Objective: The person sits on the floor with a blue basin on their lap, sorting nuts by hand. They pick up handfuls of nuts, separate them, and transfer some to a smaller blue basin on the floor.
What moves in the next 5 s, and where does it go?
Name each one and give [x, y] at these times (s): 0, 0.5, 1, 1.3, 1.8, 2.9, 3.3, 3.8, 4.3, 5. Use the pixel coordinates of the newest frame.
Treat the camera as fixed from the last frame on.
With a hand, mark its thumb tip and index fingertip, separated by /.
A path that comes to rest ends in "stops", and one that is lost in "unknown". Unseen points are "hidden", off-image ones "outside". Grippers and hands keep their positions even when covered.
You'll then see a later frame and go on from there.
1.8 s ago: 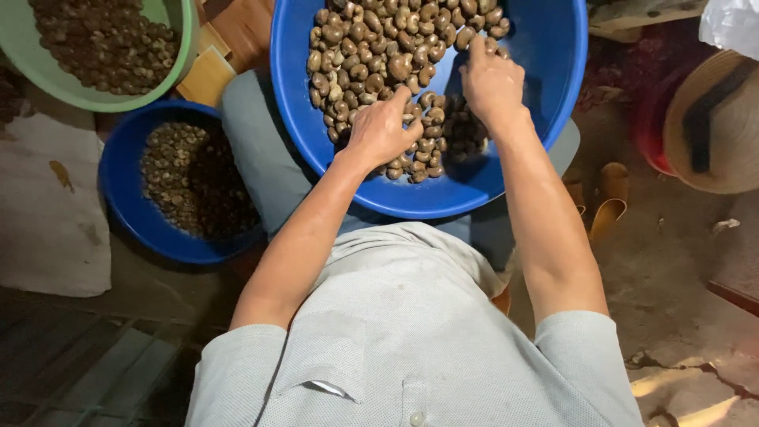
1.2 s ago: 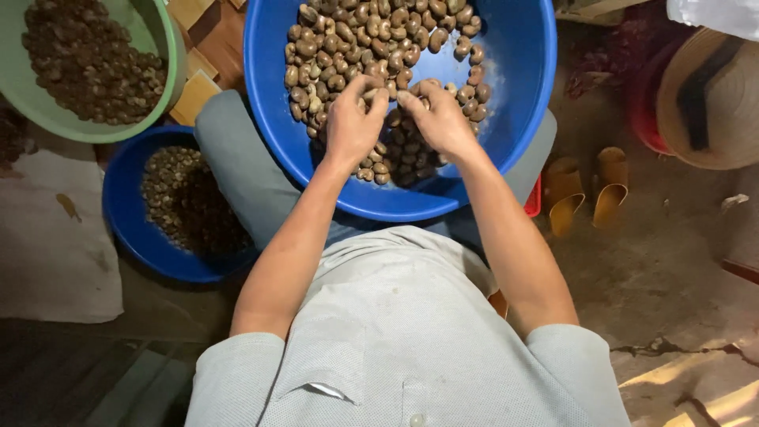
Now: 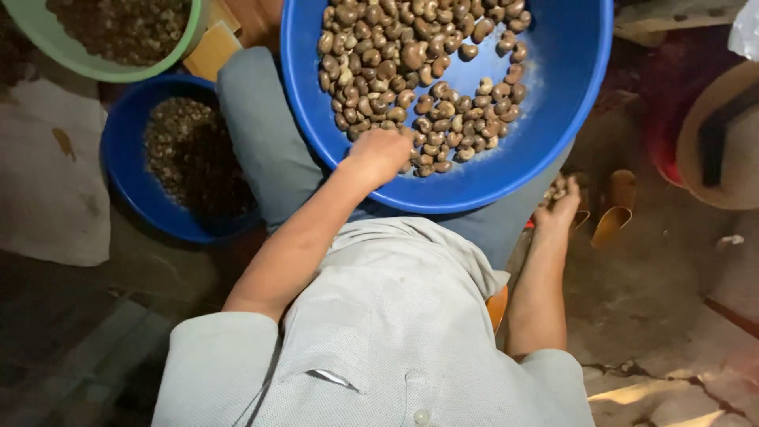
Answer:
handful of brown cashew nuts: hidden hidden hidden hidden hidden hidden [371, 97] [348, 74] hidden hidden
left hand: [399, 154]/[402, 142] [364, 126]/[383, 118] [359, 99]/[364, 84] [347, 96]/[352, 79] [354, 101]/[362, 85] [354, 109]/[362, 91] [360, 110]/[381, 82] [346, 65]/[355, 45] [372, 103]/[381, 96] [376, 96]/[384, 91]
right hand: [576, 174]/[563, 182] [558, 177]/[556, 178] [440, 147]/[434, 131] [402, 162]/[392, 155] [399, 140]/[390, 126] [398, 149]/[407, 140] [457, 130]/[463, 119] [414, 138]/[408, 123] [414, 136]/[416, 125] [420, 146]/[428, 133]

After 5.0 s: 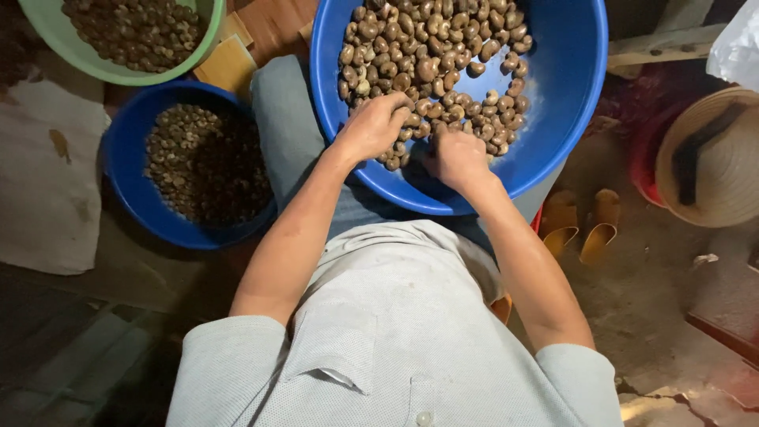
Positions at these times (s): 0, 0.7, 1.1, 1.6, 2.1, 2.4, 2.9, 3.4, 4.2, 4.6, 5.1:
left hand: [402, 104]/[408, 100] [377, 72]/[384, 88] [370, 79]/[381, 67] [383, 88]/[391, 77] [394, 119]/[399, 102] [407, 112]/[396, 112] [381, 67]/[384, 82] [392, 59]/[405, 83] [372, 62]/[386, 66] [394, 71]/[397, 84] [391, 70]/[397, 68]
right hand: [435, 155]/[442, 144] [423, 148]/[427, 98] [419, 161]/[404, 114] [411, 167]/[390, 139] [476, 160]/[454, 143] [498, 149]/[494, 133] [411, 117]/[414, 113] [402, 95]/[409, 75] [465, 158]/[442, 139] [435, 142]/[429, 126] [400, 155]/[389, 141]

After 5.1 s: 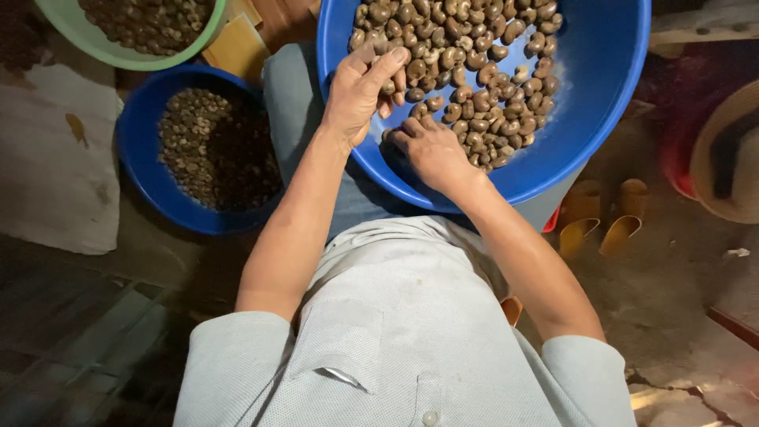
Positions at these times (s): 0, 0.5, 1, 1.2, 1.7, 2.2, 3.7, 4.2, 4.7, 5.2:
handful of brown cashew nuts: [388, 81] [390, 83] [390, 80] [390, 80] [393, 82] [429, 73] hidden [418, 69] [398, 65] [409, 72]
small bunch of brown cashew nuts: hidden hidden hidden hidden hidden [535, 47] [528, 53] [496, 53] hidden hidden
left hand: [399, 57]/[405, 55] [406, 60]/[410, 65] [399, 58]/[406, 54] [400, 59]/[407, 57] [409, 59]/[406, 75] [432, 84]/[426, 77] [428, 80]/[434, 72] [424, 77]/[419, 73] [410, 63]/[400, 61] [423, 66]/[416, 65]
right hand: [408, 146]/[397, 131] [433, 156]/[417, 127] [419, 117]/[425, 65] [441, 131]/[441, 87] [446, 90]/[452, 70] [549, 39]/[552, 27] [568, 9]/[536, 39] [476, 46]/[476, 44] [429, 80]/[436, 68] [432, 74]/[446, 82]

